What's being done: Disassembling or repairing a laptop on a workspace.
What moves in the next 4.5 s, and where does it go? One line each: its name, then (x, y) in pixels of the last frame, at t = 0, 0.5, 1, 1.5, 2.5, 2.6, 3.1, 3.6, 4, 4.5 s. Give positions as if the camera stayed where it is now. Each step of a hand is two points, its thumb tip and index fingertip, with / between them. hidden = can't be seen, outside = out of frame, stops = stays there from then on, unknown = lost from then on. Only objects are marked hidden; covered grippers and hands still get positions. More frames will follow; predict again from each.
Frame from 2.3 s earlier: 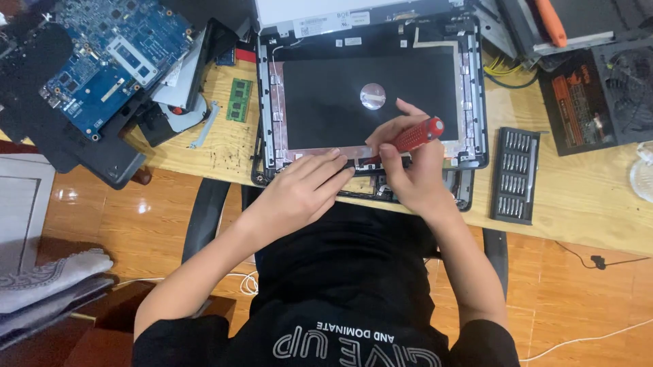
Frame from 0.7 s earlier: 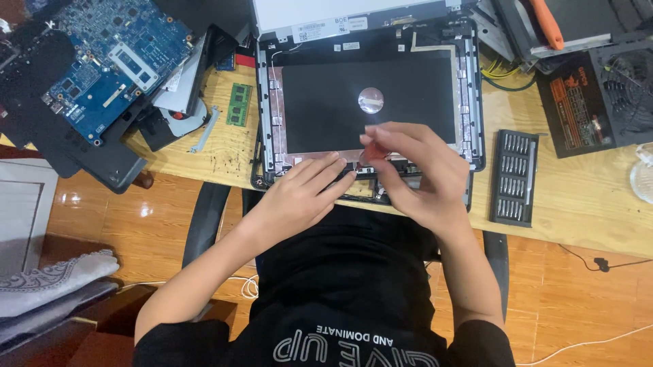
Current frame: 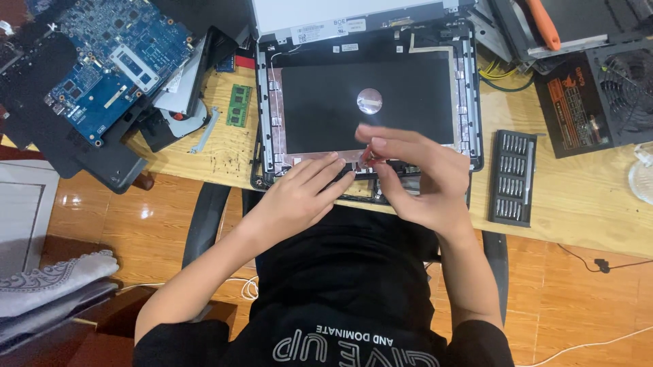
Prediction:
left hand: (331, 202)/(349, 174) (331, 201)/(349, 174) (332, 199)/(347, 172) (331, 202)/(347, 172) (336, 197)/(344, 172) (335, 197)/(344, 172) (209, 138)/(205, 123) (148, 135)/(146, 127) stops
right hand: (370, 158)/(373, 142) (368, 158)/(379, 142) (371, 159)/(387, 138) (364, 162)/(374, 140) (373, 161)/(390, 139) (373, 161)/(385, 140) (376, 158)/(387, 135) (366, 161)/(378, 140) (361, 165)/(377, 147) (374, 158)/(374, 138)

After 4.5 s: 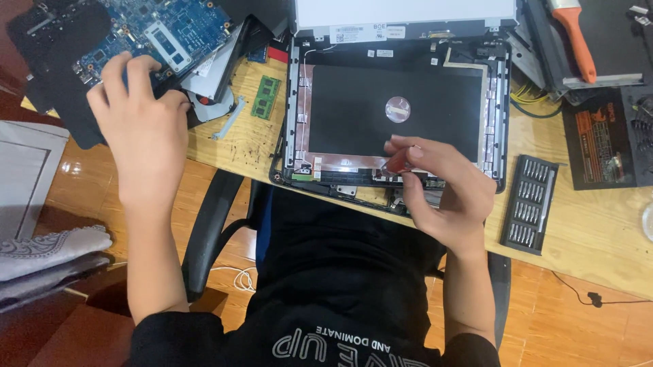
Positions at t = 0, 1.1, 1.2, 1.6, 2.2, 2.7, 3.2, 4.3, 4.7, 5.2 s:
red-handled screwdriver: (397, 162) (413, 169) (409, 168) (425, 159) (452, 131) (464, 124) (464, 126) (458, 129) (434, 153) (427, 153)
left hand: (177, 118)/(177, 109) (381, 136)/(384, 130) (381, 139)/(383, 131) (373, 174)/(374, 166) (375, 163)/(377, 156) (362, 151)/(367, 146) (337, 131)/(341, 122) (357, 149)/(357, 143) (322, 112)/(331, 98) (337, 128)/(342, 116)
right hand: (405, 167)/(411, 148) (411, 175)/(434, 160) (412, 176)/(430, 163) (419, 170)/(450, 143) (448, 135)/(497, 117) (471, 124)/(516, 107) (467, 127)/(515, 108) (461, 129)/(506, 110) (443, 159)/(485, 150) (439, 161)/(461, 153)

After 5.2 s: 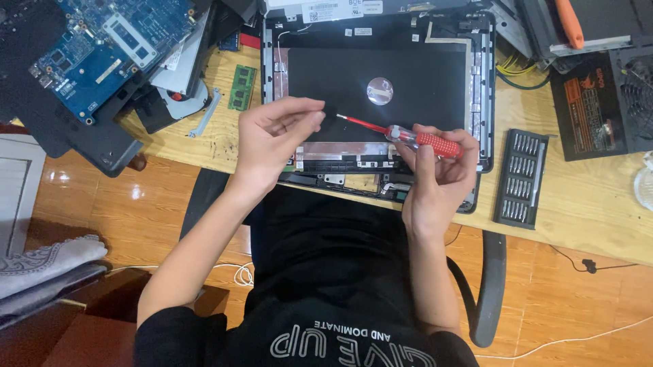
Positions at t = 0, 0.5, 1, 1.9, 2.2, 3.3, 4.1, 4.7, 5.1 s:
red-handled screwdriver: (410, 137) (404, 140) (399, 141) (403, 140) (406, 139) (423, 125) stops
tiny screw: hidden (330, 116) (329, 126) (335, 124) (338, 126) (344, 127) (352, 129) (349, 129) hidden
left hand: (315, 116)/(319, 103) (324, 122)/(328, 110) (324, 125)/(329, 114) (326, 129)/(333, 117) (329, 130)/(336, 120) (348, 185)/(353, 165) (347, 134)/(347, 127) stops
right hand: (423, 145)/(444, 134) (415, 148)/(438, 138) (413, 147)/(434, 135) (415, 148)/(436, 132) (414, 146)/(446, 116) (444, 129)/(476, 113) (440, 132)/(474, 116) (434, 134)/(472, 118) (434, 134)/(472, 120)

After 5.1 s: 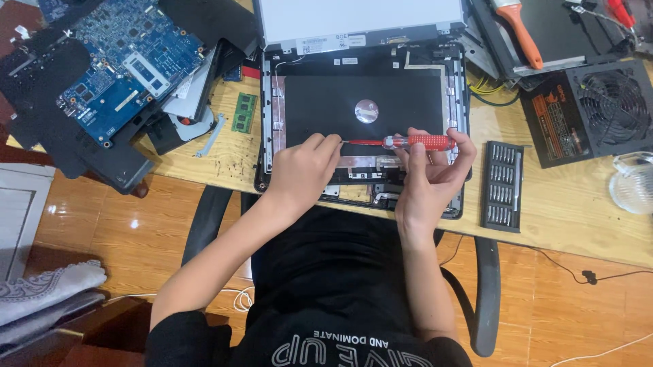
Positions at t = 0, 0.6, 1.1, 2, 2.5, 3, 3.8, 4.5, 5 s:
red-handled screwdriver: (406, 142) (403, 145) (405, 145) (410, 153) (402, 157) (390, 158) (370, 158) (367, 163) (386, 154)
left hand: (339, 150)/(337, 141) (324, 161)/(334, 141) (340, 155)/(332, 137) (343, 204)/(344, 179) (342, 204)/(345, 179) (342, 205)/(345, 179) (342, 206)/(345, 180) (342, 205)/(346, 179) (346, 194)/(341, 170)
right hand: (416, 144)/(448, 131) (400, 152)/(449, 129) (400, 152)/(449, 133) (400, 159)/(450, 147) (390, 165)/(436, 146) (380, 167)/(421, 146) (365, 166)/(379, 142) (362, 171)/(380, 153) (374, 159)/(409, 141)

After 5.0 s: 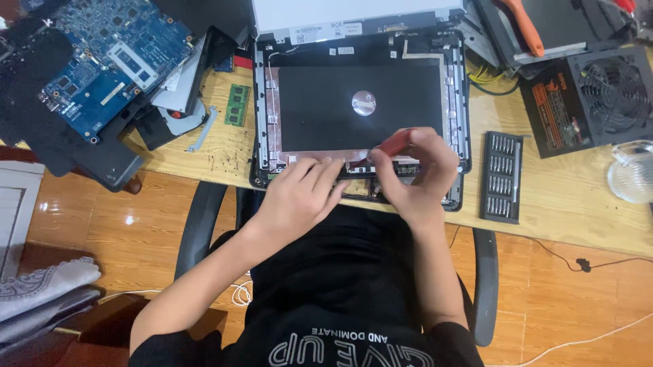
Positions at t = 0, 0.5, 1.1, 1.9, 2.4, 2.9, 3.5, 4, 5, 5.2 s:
red-handled screwdriver: (388, 148) (396, 141) (373, 129) (277, 121) (288, 121) (247, 52) stops
black laptop lid cover with foil edging: (362, 106) (362, 106) (362, 106) (362, 106) (362, 106) (362, 106) (362, 106) (362, 106) (351, 86) (349, 88)
left hand: (346, 188)/(340, 164) (338, 174)/(347, 151) (332, 160)/(326, 144) (333, 159)/(327, 142) (340, 151)/(335, 99) (332, 153)/(320, 116) (314, 156)/(309, 138) (194, 121)/(152, 77) (187, 107)/(135, 55) (186, 93)/(141, 43)
right hand: (375, 153)/(412, 134) (415, 134)/(463, 132) (407, 124)/(450, 122) (346, 131)/(344, 114) (341, 127)/(336, 91) (335, 128)/(331, 92) (264, 99)/(252, 86) (246, 120)/(237, 102) (222, 85)/(203, 80) (221, 89)/(196, 75)

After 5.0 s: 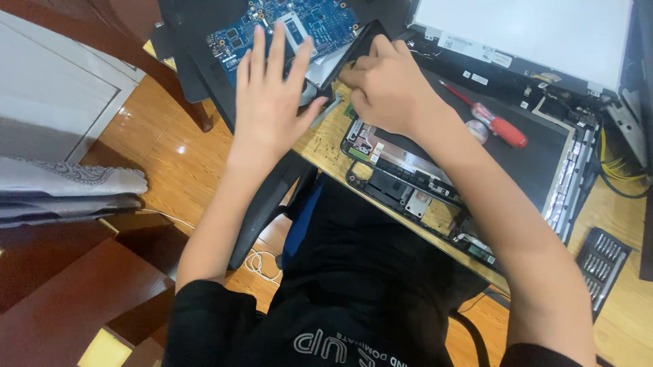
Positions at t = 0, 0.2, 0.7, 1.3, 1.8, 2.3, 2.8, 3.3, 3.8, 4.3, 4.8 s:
left hand: (321, 97)/(309, 39) (323, 84)/(314, 30) (320, 83)/(313, 43) (319, 88)/(310, 48) (314, 74)/(303, 45) (305, 25)/(304, 8) (287, 19)/outside (340, 68)/(341, 51) (416, 179)/(426, 160) (469, 174)/(480, 155) (470, 165)/(472, 163)
right hand: (361, 89)/(345, 79) (359, 93)/(343, 73) (361, 92)/(345, 67) (345, 79)/(340, 72) (342, 74)/(344, 77) (364, 45)/(360, 44) (365, 45)/(362, 41) (391, 28)/(384, 26) (450, 97)/(445, 92) (493, 163)/(497, 155) (483, 167)/(489, 156)

